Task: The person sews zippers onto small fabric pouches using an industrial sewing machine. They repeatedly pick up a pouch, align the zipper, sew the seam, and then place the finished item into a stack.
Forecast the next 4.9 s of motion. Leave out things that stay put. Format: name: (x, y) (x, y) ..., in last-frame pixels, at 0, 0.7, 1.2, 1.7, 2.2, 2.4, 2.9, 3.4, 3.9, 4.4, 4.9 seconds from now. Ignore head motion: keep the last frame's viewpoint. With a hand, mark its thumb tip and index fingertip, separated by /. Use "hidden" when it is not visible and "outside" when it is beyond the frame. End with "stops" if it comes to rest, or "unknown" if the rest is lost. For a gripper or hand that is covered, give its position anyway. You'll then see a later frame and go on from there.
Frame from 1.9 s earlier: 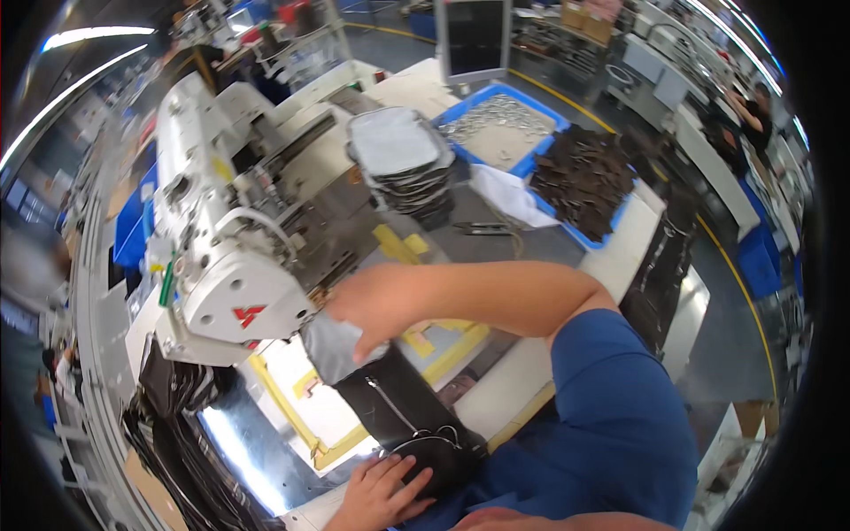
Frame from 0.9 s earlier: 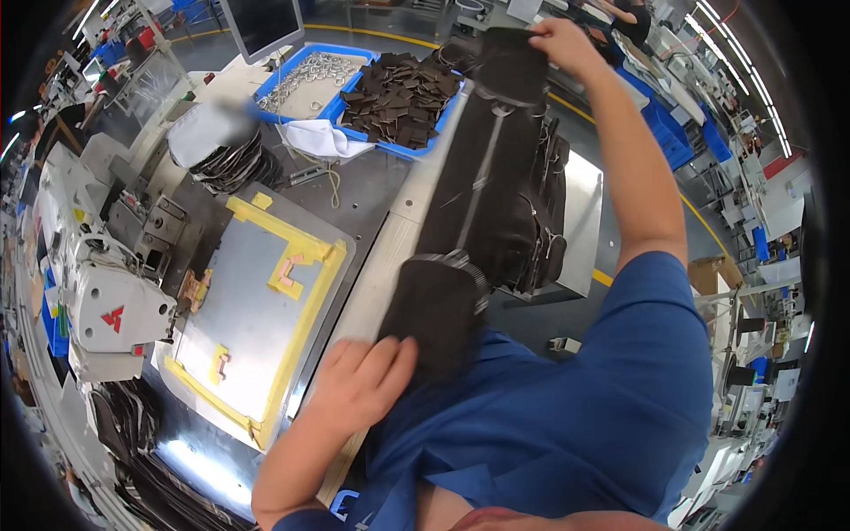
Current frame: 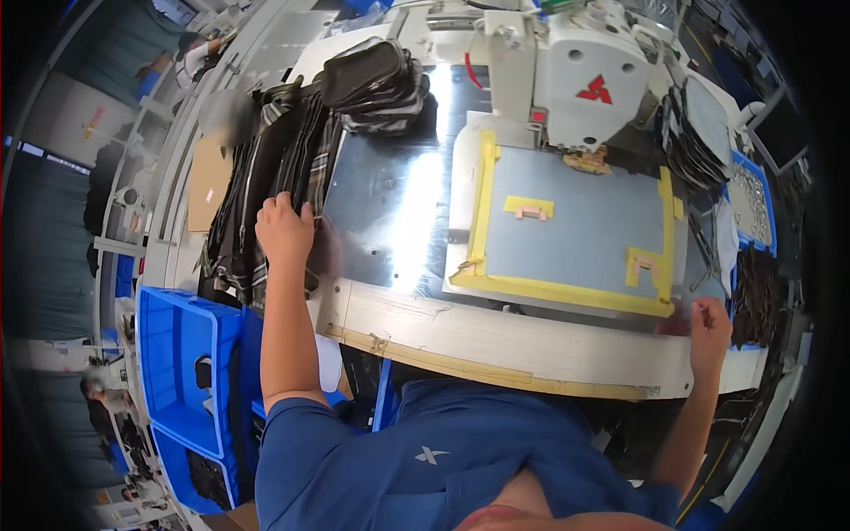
dark zipper panel with plaid ends: (275, 166) (267, 163) (379, 159) (604, 259) (599, 228) (598, 247) (600, 240) (603, 234) (593, 240) (591, 234) (591, 244)
left hand: (307, 205)/(289, 197) (267, 184)/(245, 186) (381, 162)/(370, 147) (582, 232)/(588, 215) (583, 246)/(593, 229) (590, 260)/(595, 244) (578, 274)/(593, 246) (554, 278)/(581, 275) (559, 288)/(581, 299) (563, 270)/(570, 281) (559, 280)/(572, 288)
right hand: (698, 307)/(698, 307) (681, 292)/(683, 304) (638, 307)/(647, 281) (596, 299)/(589, 254) (633, 193)/(634, 143) (641, 174)/(621, 162) (611, 239)/(600, 183) (603, 248)/(602, 195) (592, 273)/(590, 204) (598, 243)/(598, 187) (619, 261)/(623, 241)

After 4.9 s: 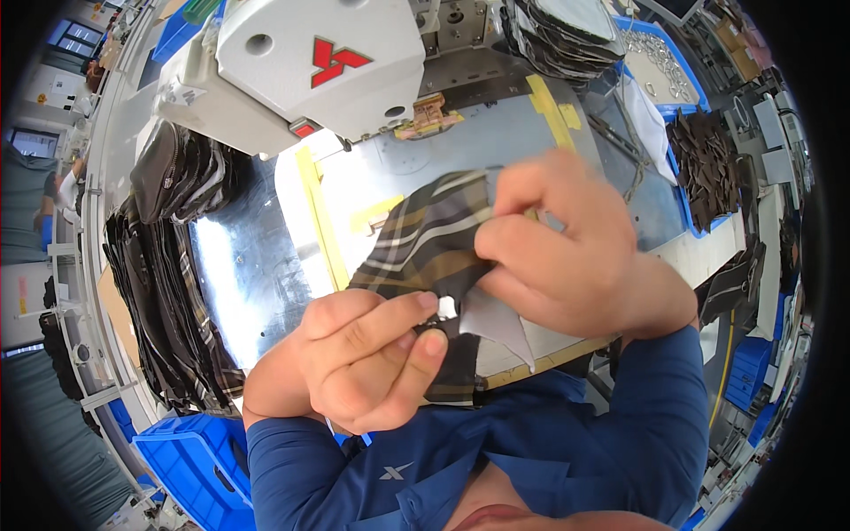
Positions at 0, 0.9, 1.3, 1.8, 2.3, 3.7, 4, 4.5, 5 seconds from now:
dark zipper panel with plaid ends: (432, 279) (437, 286) (436, 313) (445, 312) (455, 317) (471, 259) (471, 249) (474, 247) (476, 233)
left hand: (420, 326)/(432, 341) (433, 343)/(431, 336) (405, 358)/(412, 337) (425, 338)/(422, 329) (443, 366)/(429, 344) (433, 196)/(414, 172) (426, 200)/(402, 145) (464, 239)/(434, 153) (466, 242)/(436, 157)
right hand: (496, 259)/(483, 246) (479, 314)/(465, 292) (488, 337)/(483, 329) (484, 341)/(480, 335) (489, 336)/(488, 328) (447, 158)/(463, 153) (449, 144)/(473, 139) (453, 144)/(477, 142) (460, 142)/(470, 120)

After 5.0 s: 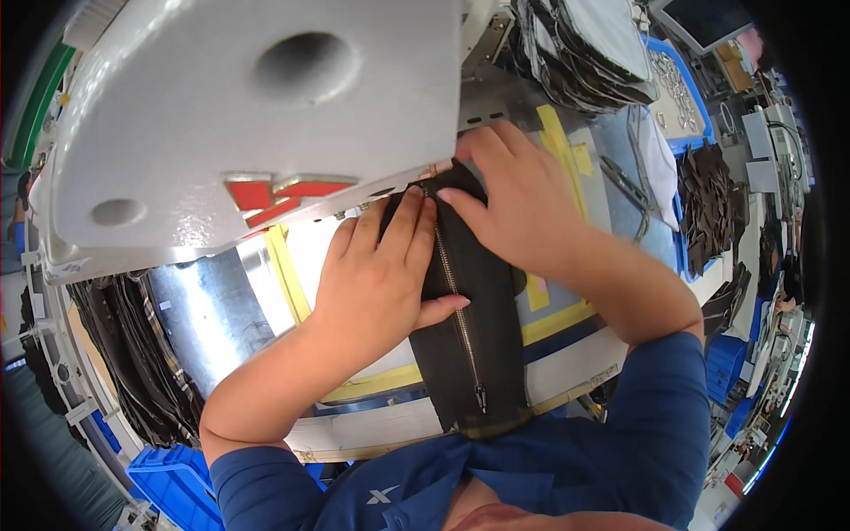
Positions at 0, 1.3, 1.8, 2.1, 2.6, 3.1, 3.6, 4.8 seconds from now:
dark zipper panel with plaid ends: (469, 299) (462, 323) (462, 303) (465, 303) (468, 317) stops
small brown leather tab: hidden hidden hidden (689, 158) (434, 179) (427, 193) stops
left hand: (456, 302)/(426, 205) (441, 303)/(424, 211) (439, 289)/(420, 202) (445, 292)/(433, 217) (459, 300)/(442, 244) (457, 302)/(436, 237) (457, 296)/(433, 226) (447, 287)/(425, 215)
right hand: (456, 190)/(468, 160) (443, 260)/(440, 216) (675, 153)/(680, 149) (691, 162)/(694, 154) (452, 185)/(447, 172) (460, 218)/(446, 197) (455, 216)/(439, 201) (451, 213)/(442, 199)

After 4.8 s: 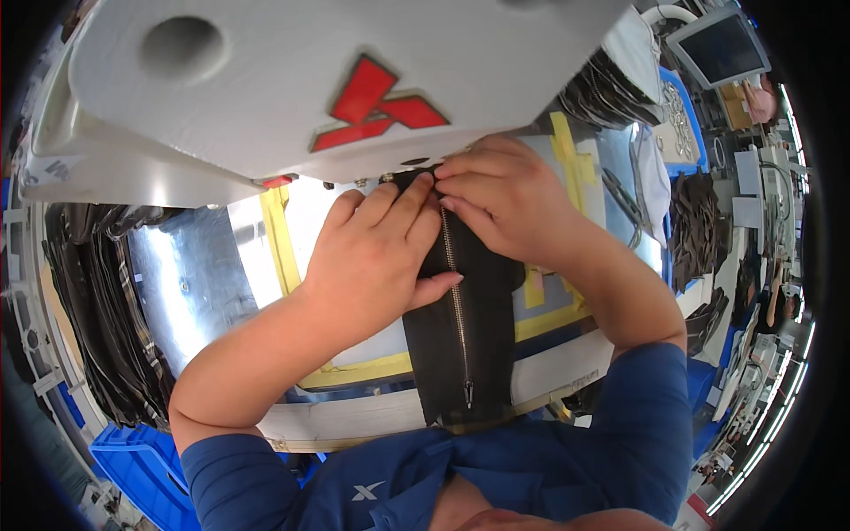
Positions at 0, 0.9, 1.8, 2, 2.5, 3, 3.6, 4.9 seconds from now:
dark zipper panel with plaid ends: (460, 303) (435, 306) (425, 304) (425, 306) (454, 305) (458, 295) (459, 298) (461, 305)
small brown leather tab: (433, 178) (403, 178) hidden hidden hidden (436, 180) (436, 180) (434, 169)
silver metal D-ring: hidden hidden hidden hidden hidden (654, 137) (610, 150) hidden
left hand: (442, 276)/(430, 201) (423, 267)/(397, 197) (422, 274)/(390, 202) (422, 276)/(390, 203) (429, 285)/(416, 194) (442, 282)/(437, 220) (449, 278)/(444, 216) (449, 286)/(439, 197)
right hand: (456, 201)/(449, 186) (441, 205)/(428, 186) (431, 214)/(417, 189) (434, 221)/(420, 190) (446, 228)/(440, 204) (653, 130)/(663, 143) (616, 149)/(609, 137) (461, 175)/(459, 169)

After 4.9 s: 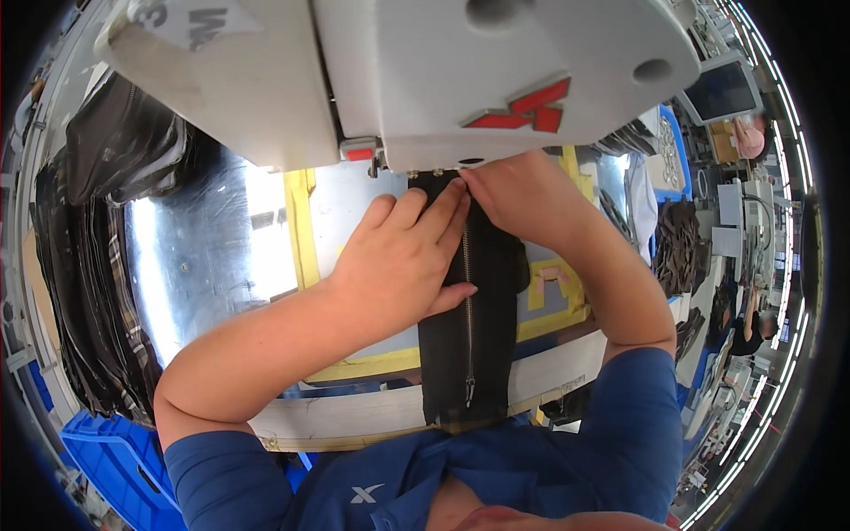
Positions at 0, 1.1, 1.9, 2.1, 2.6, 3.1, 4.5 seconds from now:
dark zipper panel with plaid ends: (469, 305) (465, 304) (436, 299) (441, 300) (435, 302) stops
left hand: (458, 287)/(458, 202) (450, 270)/(453, 196) (429, 254)/(417, 187) (431, 258)/(420, 188) (429, 259)/(420, 183) (434, 281)/(416, 182) (442, 286)/(416, 172)
right hand: (477, 184)/(476, 179) (480, 205)/(469, 179) (450, 195)/(445, 180) (456, 200)/(448, 184) (443, 209)/(442, 176) (422, 255)/(440, 180) (420, 264)/(441, 175)

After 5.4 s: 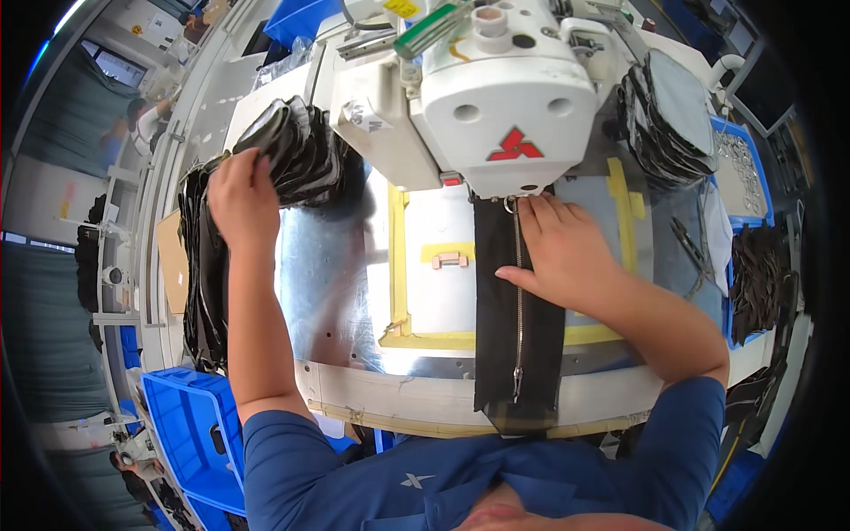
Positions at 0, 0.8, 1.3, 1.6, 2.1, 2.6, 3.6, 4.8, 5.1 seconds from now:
dark zipper panel with plaid ends: (518, 305) (521, 344) stops
rounded pouch end piece with pale lining: (263, 137) (515, 278) (508, 285) (509, 288) (508, 291) (508, 292) (512, 259) (507, 245) (510, 244)
left hand: (261, 160)/(251, 152) (487, 246)/(486, 223) (486, 242)/(483, 229) (494, 247)/(493, 232) (492, 245)/(493, 234) (491, 247)/(493, 239) (477, 205)/(473, 185) stops
right hand: (506, 270)/(529, 202) (528, 248)/(529, 228) (519, 243)/(519, 229) (518, 247)/(520, 237) (518, 248)/(517, 238) (516, 245)/(516, 238) (528, 194)/(536, 193) (528, 188)/(543, 188) (531, 190)/(546, 190)

